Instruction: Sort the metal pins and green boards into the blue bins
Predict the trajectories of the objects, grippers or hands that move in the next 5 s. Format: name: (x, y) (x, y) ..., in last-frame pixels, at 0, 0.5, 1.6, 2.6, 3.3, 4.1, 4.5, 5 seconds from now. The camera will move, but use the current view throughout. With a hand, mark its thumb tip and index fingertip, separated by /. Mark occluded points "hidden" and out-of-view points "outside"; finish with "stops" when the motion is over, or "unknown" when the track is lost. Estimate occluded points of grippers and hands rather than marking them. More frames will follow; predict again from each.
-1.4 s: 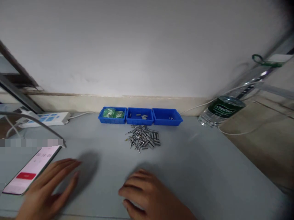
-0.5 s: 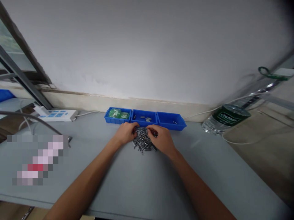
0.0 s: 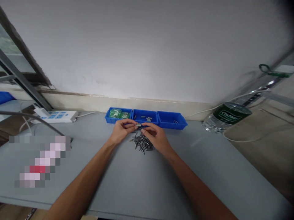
small metal pin: hidden hidden hidden hidden (138, 131) (149, 123) hidden hidden
left hand: (138, 127)/(136, 124) (136, 131)/(137, 127) (138, 129)/(139, 124) (133, 146)/(136, 144) (135, 139)/(137, 136) (136, 138)/(138, 138) (134, 139)/(137, 140) (134, 136)/(135, 137)
right hand: (142, 130)/(141, 125) (144, 126)/(141, 124) (141, 133)/(140, 128) (160, 123)/(159, 119) (146, 130)/(144, 128) (148, 125)/(148, 122) (152, 124)/(151, 121) (151, 125)/(150, 122)

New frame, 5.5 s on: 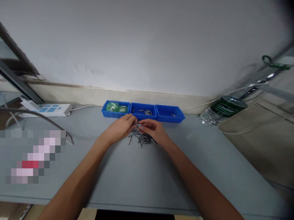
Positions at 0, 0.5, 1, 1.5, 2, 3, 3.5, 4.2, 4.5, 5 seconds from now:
small metal pin: (138, 125) (147, 114) hidden hidden hidden hidden hidden hidden hidden hidden
small metal pin: hidden hidden (131, 133) (137, 124) (141, 123) hidden hidden hidden hidden hidden
left hand: (136, 125)/(136, 126) (131, 139)/(133, 132) (127, 137)/(134, 133) (135, 125)/(136, 125) (140, 124)/(137, 124) (131, 128)/(136, 126) (138, 124)/(138, 121) (129, 131)/(131, 132) (128, 130)/(130, 131) (131, 126)/(132, 127)
right hand: (139, 127)/(138, 123) (148, 118)/(148, 113) (149, 119)/(149, 115) (145, 122)/(144, 119) (144, 123)/(143, 122) (156, 119)/(152, 118) (142, 126)/(141, 123) (164, 114)/(164, 110) (155, 117)/(154, 115) (147, 122)/(145, 120)

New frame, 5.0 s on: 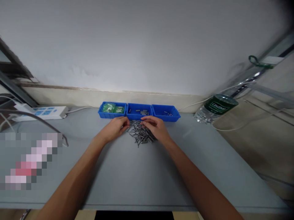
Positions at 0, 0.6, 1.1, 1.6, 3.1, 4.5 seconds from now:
left hand: (127, 126)/(128, 127) (130, 129)/(129, 130) (127, 132)/(128, 135) (127, 131)/(130, 132) (126, 128)/(127, 131) (129, 124)/(130, 125)
right hand: (143, 122)/(141, 120) (136, 131)/(133, 128) (158, 113)/(156, 110) (152, 115)/(149, 115) (156, 114)/(157, 111) (155, 114)/(155, 110)

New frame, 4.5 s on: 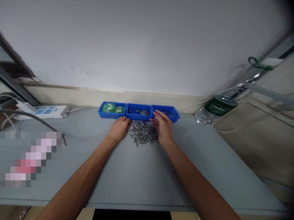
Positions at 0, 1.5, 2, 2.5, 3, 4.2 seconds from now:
left hand: (129, 124)/(130, 125) (125, 125)/(132, 123) (129, 123)/(134, 119) (136, 121)/(133, 120) (127, 126)/(129, 127) (132, 123)/(133, 123)
right hand: (155, 114)/(155, 110) (154, 116)/(154, 111) (150, 118)/(149, 114) (139, 123)/(139, 120) (157, 116)/(157, 111) (141, 121)/(139, 120)

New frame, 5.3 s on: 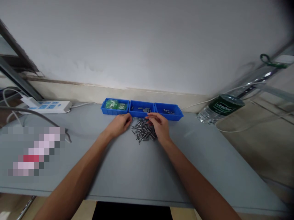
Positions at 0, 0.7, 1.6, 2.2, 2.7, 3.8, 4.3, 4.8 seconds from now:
left hand: (131, 121)/(131, 122) (136, 119)/(137, 120) (131, 121)/(133, 121) (133, 120)/(137, 119) (140, 120)/(136, 118) (131, 123)/(134, 123) (131, 123)/(135, 123) (138, 117)/(135, 114)
right hand: (149, 117)/(147, 115) (145, 118)/(142, 117) (149, 121)/(144, 118) (146, 121)/(142, 118) (140, 122)/(139, 118) (159, 112)/(160, 109) (160, 114)/(159, 110) (144, 119)/(143, 114)

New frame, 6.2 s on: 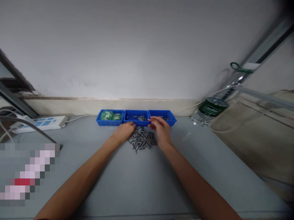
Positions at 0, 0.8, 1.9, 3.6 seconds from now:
small metal pin: hidden (137, 126) (152, 113) hidden
small metal pin: hidden hidden (139, 119) (147, 114)
left hand: (133, 129)/(134, 130) (136, 127)/(136, 126) (137, 120)/(139, 121) unknown
right hand: (152, 121)/(151, 118) (139, 126)/(138, 124) (152, 113)/(151, 111) (147, 114)/(149, 119)

